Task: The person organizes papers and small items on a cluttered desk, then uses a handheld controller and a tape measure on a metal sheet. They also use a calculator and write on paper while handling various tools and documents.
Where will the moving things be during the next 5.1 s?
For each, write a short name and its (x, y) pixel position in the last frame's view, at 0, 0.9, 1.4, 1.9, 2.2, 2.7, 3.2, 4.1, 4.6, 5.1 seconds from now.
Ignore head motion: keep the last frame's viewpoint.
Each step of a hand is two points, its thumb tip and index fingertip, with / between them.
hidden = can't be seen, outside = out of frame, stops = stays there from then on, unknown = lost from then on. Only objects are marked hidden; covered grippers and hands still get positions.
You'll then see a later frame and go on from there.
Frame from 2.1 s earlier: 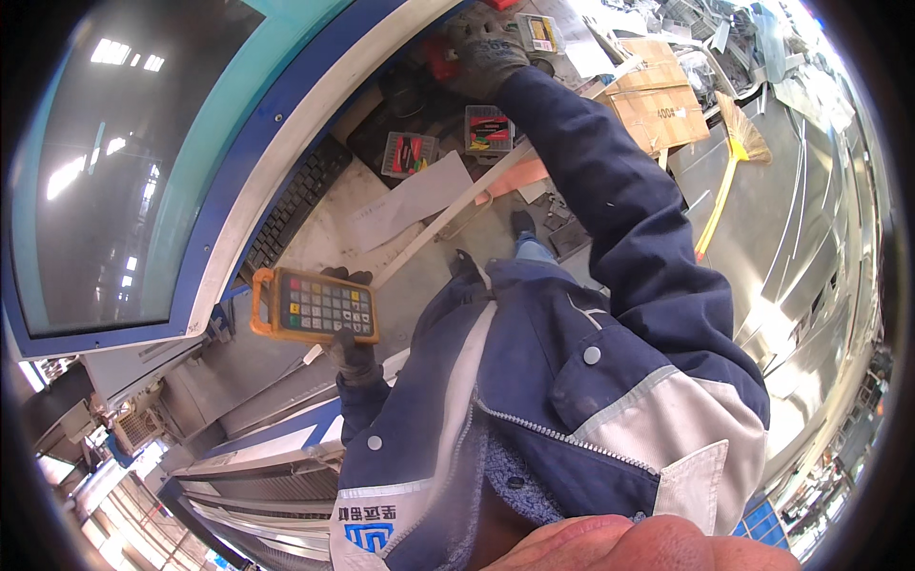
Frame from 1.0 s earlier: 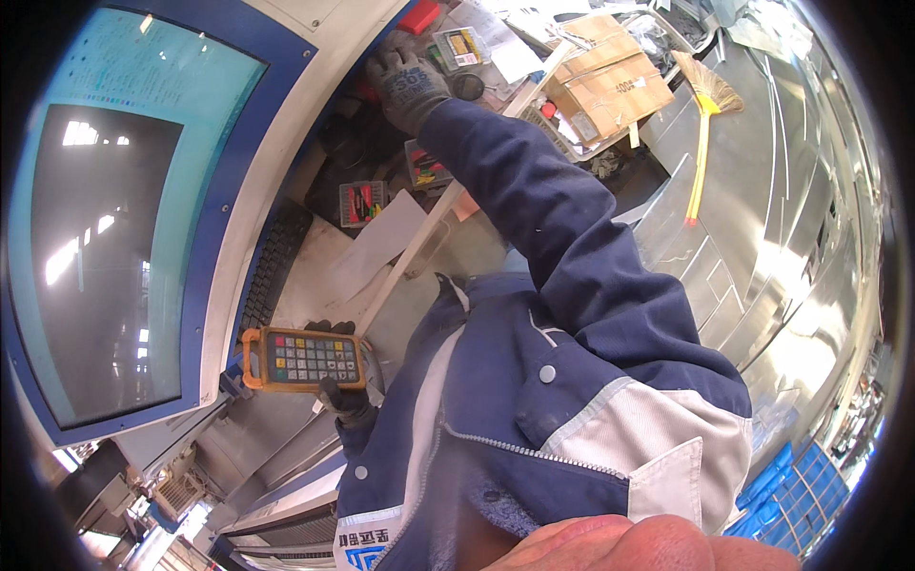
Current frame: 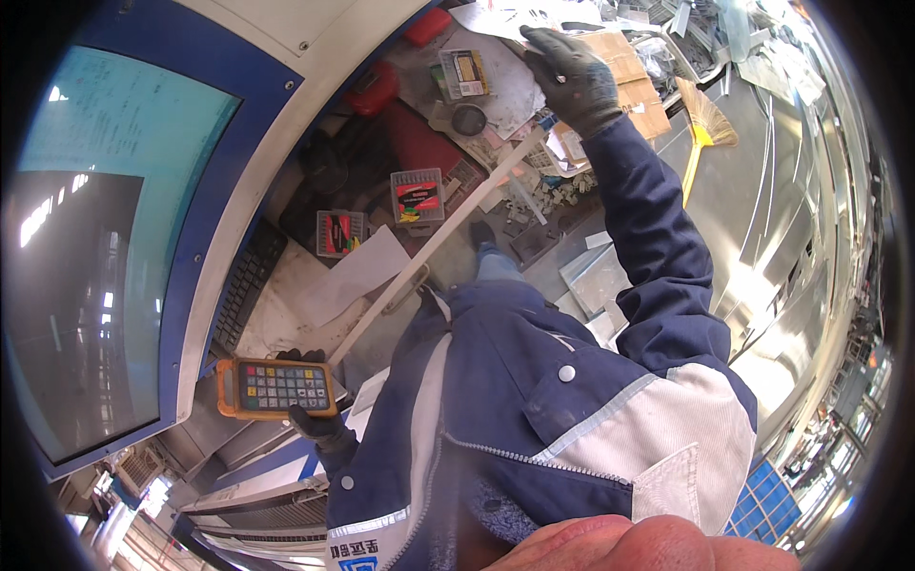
orange handheld controller: (279, 388) (282, 384) (282, 384) (284, 386) (284, 386) (281, 387) (280, 388) (277, 387) (279, 382) (295, 450)
white paper sheet: (512, 19) (484, 21) (463, 28) (474, 49) (445, 24) (484, 59) (484, 59) (484, 59) (484, 59) hidden
small clear case with yellow label: (463, 73) (463, 73) (463, 73) (463, 73) (463, 73) (460, 53) (493, 24) (478, 54) (483, 66) (483, 66)
clear plastic box with red label: (417, 197) (417, 197) (417, 197) (417, 197) (417, 197) (417, 197) (417, 197) (417, 197) (417, 197) (365, 185)
left hand: (291, 407)/(277, 359) (297, 400)/(277, 359) (296, 398)/(277, 357) (296, 399)/(276, 357) (296, 399)/(275, 358) (295, 398)/(278, 356) (294, 396)/(277, 358) (292, 392)/(278, 366) (306, 395)/(273, 356) (315, 476)/(294, 413)
right hand: (531, 52)/(528, 26) (489, 100)/(505, 78) (494, 82)/(498, 68) (496, 65)/(501, 53) (470, 91)/(434, 47) (466, 83)/(437, 21) (487, 39)/(473, 2) (491, 85)/(460, 40) (429, 193)/(396, 148) (352, 176)/(362, 148)

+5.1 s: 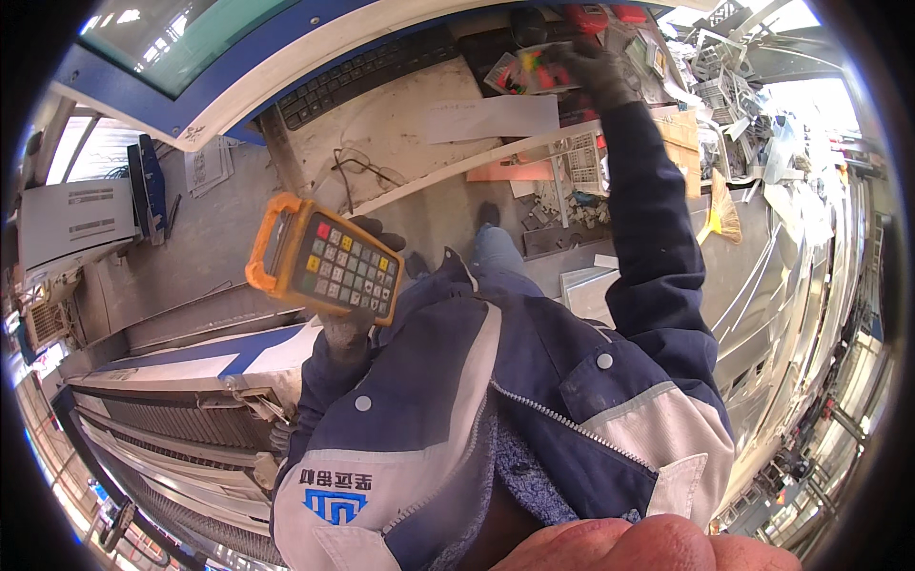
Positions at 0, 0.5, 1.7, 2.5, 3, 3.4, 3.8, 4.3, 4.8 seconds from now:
orange handheld controller: (329, 263) (359, 236) (352, 261) (318, 282) (266, 244) (267, 276) (276, 282) (299, 253) (286, 259)
clear plastic box with red label: (550, 66) (513, 62) (553, 92) (479, 98) (459, 99) (464, 92) stops
clear plastic box with red label: (510, 74) (491, 68) (542, 106) (466, 108) (447, 110) (448, 113) hidden hidden hidden
thin-framed eyeglasses: (363, 171) (363, 171) (363, 171) (363, 171) (363, 171) (353, 159) (327, 133) (326, 120) (325, 106)
left hand: (349, 307)/(350, 218) (369, 267)/(377, 198) (366, 280)/(373, 227) (337, 313)/(329, 236) (285, 268)/(270, 219) (292, 299)/(275, 246) (304, 306)/(284, 254) (336, 273)/(329, 251) (337, 274)/(330, 250)
right hand: (545, 53)/(549, 47) (518, 53)/(518, 35) (556, 75)/(555, 67) (499, 90)/(500, 67) (461, 121)/(467, 88) (358, 175)/(363, 152) (342, 138)/(324, 117) (369, 137)/(354, 122) (393, 95)/(364, 90)

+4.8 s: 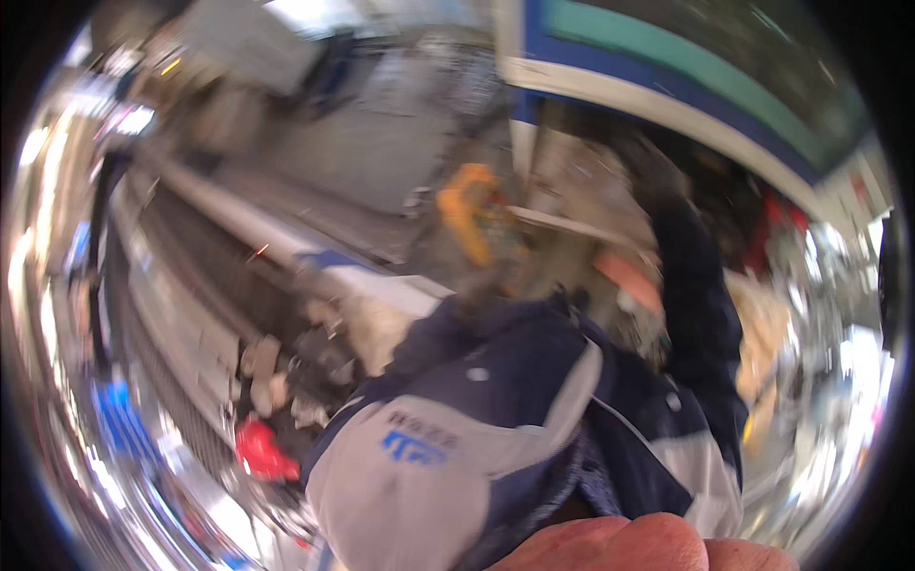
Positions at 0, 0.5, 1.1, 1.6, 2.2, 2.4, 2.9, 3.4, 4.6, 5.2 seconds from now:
orange handheld controller: (475, 214) (494, 231) (491, 221) (493, 225) (494, 224) (494, 223) (493, 223) (502, 178) (467, 174) (485, 157)
clear plastic box with red label: (673, 201) (673, 201) (673, 201) (673, 201) (673, 201) (673, 201) (670, 202) (667, 202) (655, 210) (655, 210)
clear plastic box with red label: hidden hidden hidden hidden hidden hidden hidden (661, 203) (643, 225) (643, 225)
thin-framed eyeglasses: (587, 135) (592, 126) (598, 165) (590, 127) (592, 135) (577, 136) (581, 145) stops
left hand: (511, 258)/(509, 236) (506, 264)/(506, 216) (501, 254)/(508, 210) (503, 258)/(507, 213) (502, 256)/(508, 214) (503, 256)/(509, 214) (500, 257)/(508, 216) (521, 212)/(512, 165) (497, 193)/(470, 166) (532, 167)/(491, 151)
right hand: (629, 166)/(615, 147) (629, 141)/(627, 122) (626, 189)/(622, 159) (618, 148)/(615, 125) (609, 142)/(610, 126) (598, 143)/(597, 119) (630, 181)/(629, 159) (665, 209)/(671, 191) (741, 264)/(747, 249) (713, 184)/(741, 172)

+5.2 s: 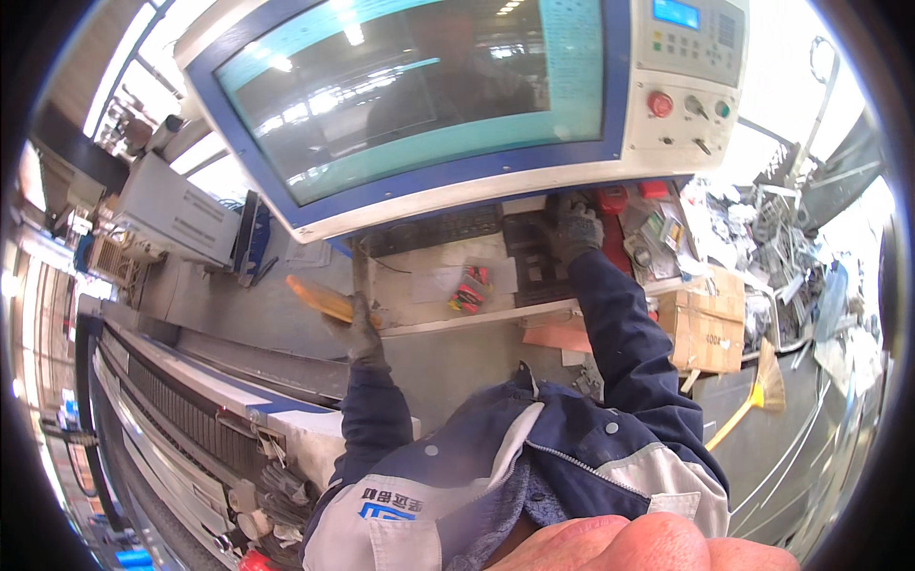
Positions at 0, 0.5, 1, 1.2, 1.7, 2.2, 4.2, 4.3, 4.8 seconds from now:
orange handheld controller: (323, 300) (340, 285) (348, 281) (350, 283) (348, 284) (354, 281) (347, 284) stops
black computer mouse: (563, 211) (568, 240) stops
left hand: (358, 295)/(331, 292) (377, 290)/(343, 284) (384, 290)/(346, 285) stops
right hand: (538, 222)/(566, 192) (558, 251)/(565, 216) (562, 252)/(552, 219) stops

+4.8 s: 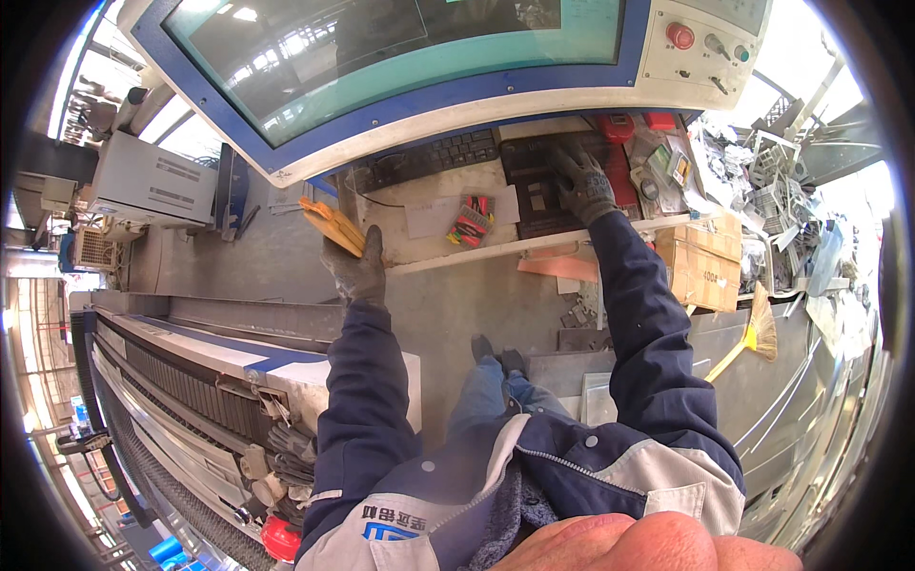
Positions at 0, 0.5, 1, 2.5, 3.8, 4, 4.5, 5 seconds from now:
orange handheld controller: (333, 227) (337, 223) (341, 223) (345, 228) stops

